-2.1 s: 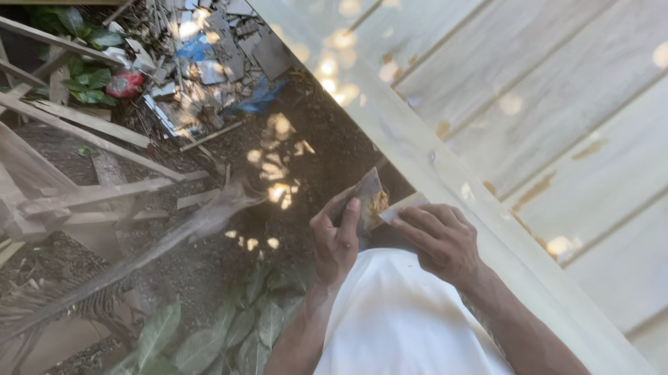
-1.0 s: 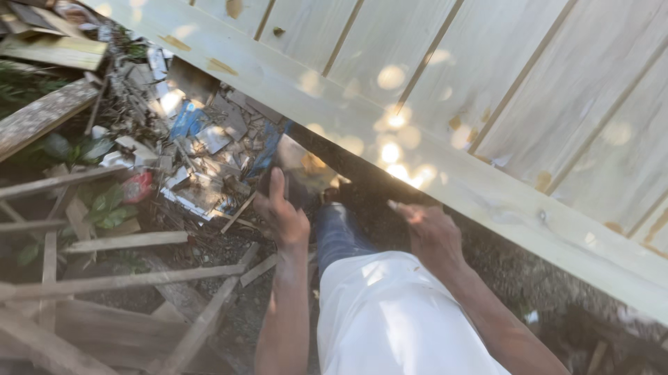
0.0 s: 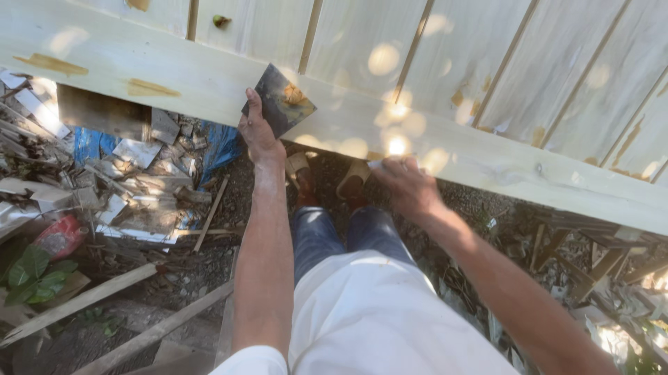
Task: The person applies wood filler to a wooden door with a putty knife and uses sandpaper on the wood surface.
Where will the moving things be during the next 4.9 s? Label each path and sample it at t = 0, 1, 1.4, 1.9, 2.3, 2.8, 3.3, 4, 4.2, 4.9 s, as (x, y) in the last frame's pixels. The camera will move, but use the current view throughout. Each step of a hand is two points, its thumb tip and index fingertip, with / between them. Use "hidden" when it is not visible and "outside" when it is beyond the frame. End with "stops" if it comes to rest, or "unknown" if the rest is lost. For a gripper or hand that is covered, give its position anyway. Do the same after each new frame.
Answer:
wide metal scraper plate with filler: (282, 101) (285, 100) (284, 100) (284, 94) (284, 96) (394, 194) (470, 203) (588, 222) (602, 222) (665, 242)
narrow putty knife blade: (377, 165) (393, 157) (395, 172) (394, 196) (460, 246) (483, 250) (513, 265) (524, 279) (555, 286) (636, 280)
left hand: (251, 92)/(242, 96) (259, 90)/(240, 90) (253, 93)/(229, 103) (255, 83)/(257, 78) (257, 87)/(259, 82) (395, 186)/(382, 174) (480, 195)/(462, 183) (608, 201)/(592, 191) (619, 205)/(601, 194) outside/(663, 222)
right hand: (399, 185)/(374, 165) (410, 180)/(391, 162) (412, 189)/(386, 172) (412, 215)/(394, 198) (459, 246)/(458, 237) (483, 253)/(483, 243) (513, 267)/(514, 258) (528, 278)/(521, 275) (559, 281)/(551, 280) (640, 262)/(632, 258)

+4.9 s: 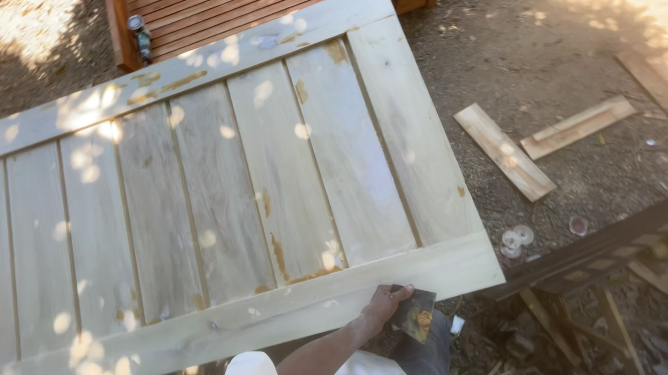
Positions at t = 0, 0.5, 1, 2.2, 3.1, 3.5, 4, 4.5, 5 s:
wide metal scraper plate with filler: (414, 314) (441, 282) (444, 282) (510, 219) (439, 113) (415, 155) (411, 143) stops
narrow putty knife blade: (506, 356) (584, 308) (574, 280) (641, 199) (492, 133) (336, 88) (315, 109) (335, 106) (333, 115)
left hand: (410, 290)/(408, 288) (429, 270)/(427, 269) (426, 264)/(423, 268) (486, 214)/(483, 214) (428, 133)/(435, 129) (400, 170)/(419, 167) (411, 157)/(409, 154) (418, 164)/(413, 161) (417, 165)/(412, 160)
right hand: (479, 331)/(485, 326) (572, 294)/(572, 286) (564, 272)/(561, 264) (640, 202)/(622, 193) (514, 122)/(496, 128) (337, 74)/(338, 88) (318, 93)/(321, 109) (337, 88)/(337, 103) (332, 101)/(334, 113)

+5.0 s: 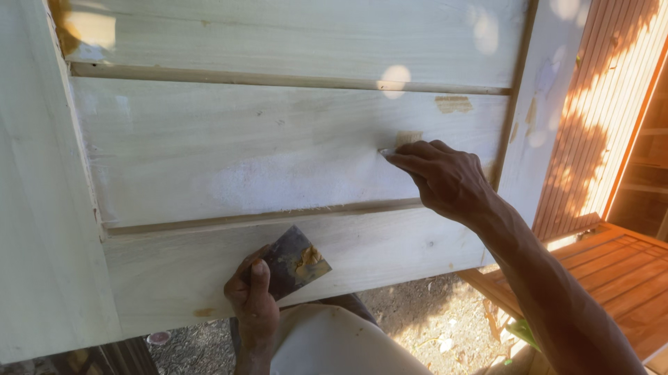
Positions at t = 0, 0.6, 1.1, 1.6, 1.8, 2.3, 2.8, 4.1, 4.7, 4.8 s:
wide metal scraper plate with filler: (295, 262) (299, 256) (295, 249) (295, 257) (293, 252) (290, 256) (293, 252) (290, 257) (289, 260) (287, 253)
narrow putty knife blade: (387, 153) (389, 132) (393, 130) (412, 127) (386, 128) (391, 187) (399, 136) (421, 133) (447, 143) (437, 134)
left hand: (259, 260)/(272, 248) (263, 258)/(274, 244) (261, 255)/(273, 242) (259, 256)/(274, 242) (256, 252)/(272, 248) (250, 259)/(265, 279) (253, 255)/(271, 264) (249, 264)/(270, 274) (250, 257)/(265, 279) (249, 257)/(266, 271)
right hand: (411, 160)/(390, 156) (418, 136)/(393, 138) (421, 144)/(393, 142) (427, 140)/(408, 131) (409, 139)/(393, 133) (420, 191)/(398, 189) (422, 151)/(396, 144) (442, 143)/(424, 139) (468, 151)/(449, 145) (462, 149)/(444, 143)

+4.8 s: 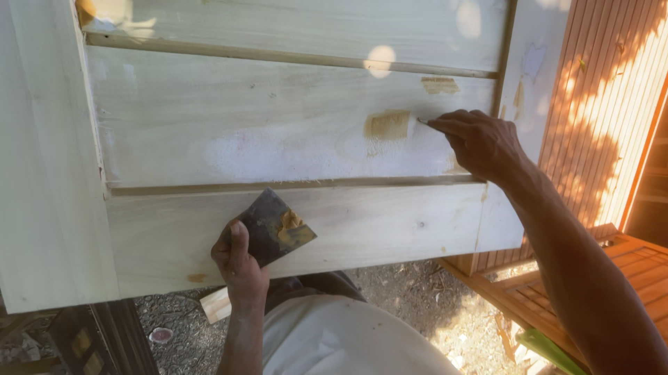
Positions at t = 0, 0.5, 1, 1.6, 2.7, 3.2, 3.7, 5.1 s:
wide metal scraper plate with filler: (276, 227) (276, 230) (275, 231) (272, 227) (265, 232) (266, 234) (268, 230) (302, 222)
narrow putty knife blade: (424, 122) (439, 147) (416, 177) (411, 164) (461, 137) (430, 163) (454, 132) (354, 222)
left hand: (238, 226)/(255, 245) (236, 229)/(255, 246) (235, 228)/(254, 226) (233, 229)/(250, 222) (263, 242)/(227, 223) (228, 224)/(252, 224) (246, 232)/(236, 222) (275, 220)/(286, 205)
right hand: (447, 135)/(431, 131) (453, 147)/(434, 146) (436, 176)/(415, 176) (433, 166)/(412, 167) (473, 143)/(453, 140) (447, 166)/(429, 163) (465, 140)/(442, 137) (367, 239)/(344, 236)

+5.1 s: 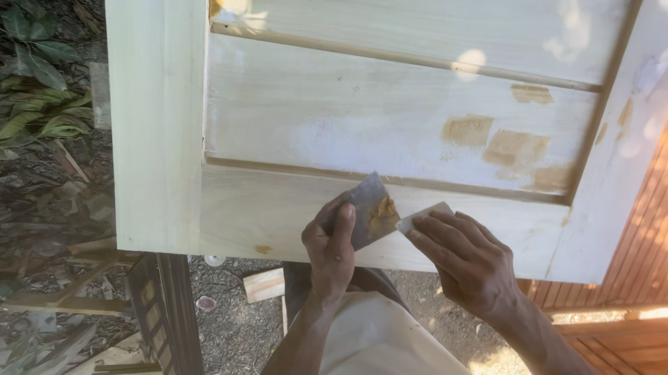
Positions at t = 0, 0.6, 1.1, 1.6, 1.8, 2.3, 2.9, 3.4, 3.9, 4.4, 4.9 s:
wide metal scraper plate with filler: (369, 211) (317, 193) (174, 169) (163, 166) (164, 168) (162, 167) (164, 161) (165, 168) (159, 171) (155, 165) (150, 161)
narrow putty knife blade: (423, 218) (345, 221) (354, 111) (342, 131) (320, 108) (300, 109) (290, 117) (292, 128) (325, 109) (334, 138) (365, 165)
left hand: (345, 205)/(355, 193) (280, 199)/(296, 182) (125, 171)/(152, 173) (117, 169)/(151, 178) (116, 171)/(150, 177) (119, 178)/(149, 175) (115, 174)/(150, 178) (127, 181)/(141, 170) (120, 182)/(142, 179) (100, 171)/(129, 164) (100, 173)/(127, 161)
right hand: (434, 237)/(411, 230) (363, 234)/(338, 229) (375, 123)/(356, 116) (365, 136)/(341, 126) (342, 119)/(324, 111) (323, 127)/(302, 117) (318, 139)/(290, 130) (318, 123)/(294, 128) (348, 110)/(326, 117) (358, 129)/(331, 135) (381, 172)/(348, 175)

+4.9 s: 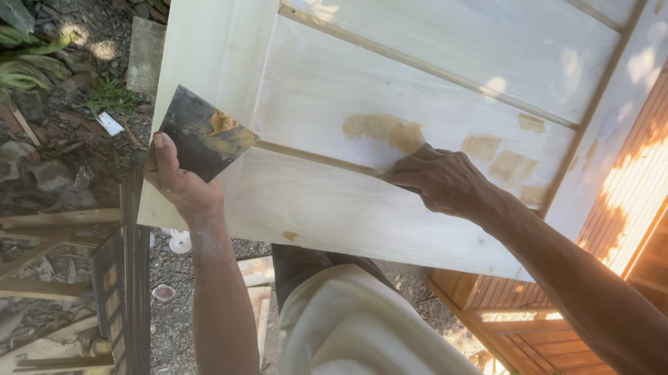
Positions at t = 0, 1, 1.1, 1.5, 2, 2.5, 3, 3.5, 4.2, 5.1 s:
wide metal scraper plate with filler: (205, 134) (204, 132) (197, 139) (203, 138) (202, 141) (208, 135) (325, 219) (503, 303) outside (496, 329)
narrow putty knife blade: (402, 167) (431, 127) (420, 137) (448, 141) (420, 175) (452, 147) (496, 230) (535, 326) outside (488, 343)
left hand: (158, 140)/(177, 131) (157, 138)/(166, 122) (161, 136)/(173, 121) (161, 136)/(171, 125) (165, 138)/(169, 116) (166, 136)/(171, 113) (309, 213)/(301, 184) (497, 289)/(494, 267) (529, 362)/(534, 349) (488, 339)/(466, 284)
right hand: (416, 175)/(385, 174) (454, 142)/(427, 138) (449, 147)/(424, 142) (462, 147)/(440, 143) (445, 178)/(422, 177) (469, 156)/(448, 153) (509, 249)/(501, 227) (532, 344)/(539, 324) outside/(520, 356) (523, 361)/(506, 334)

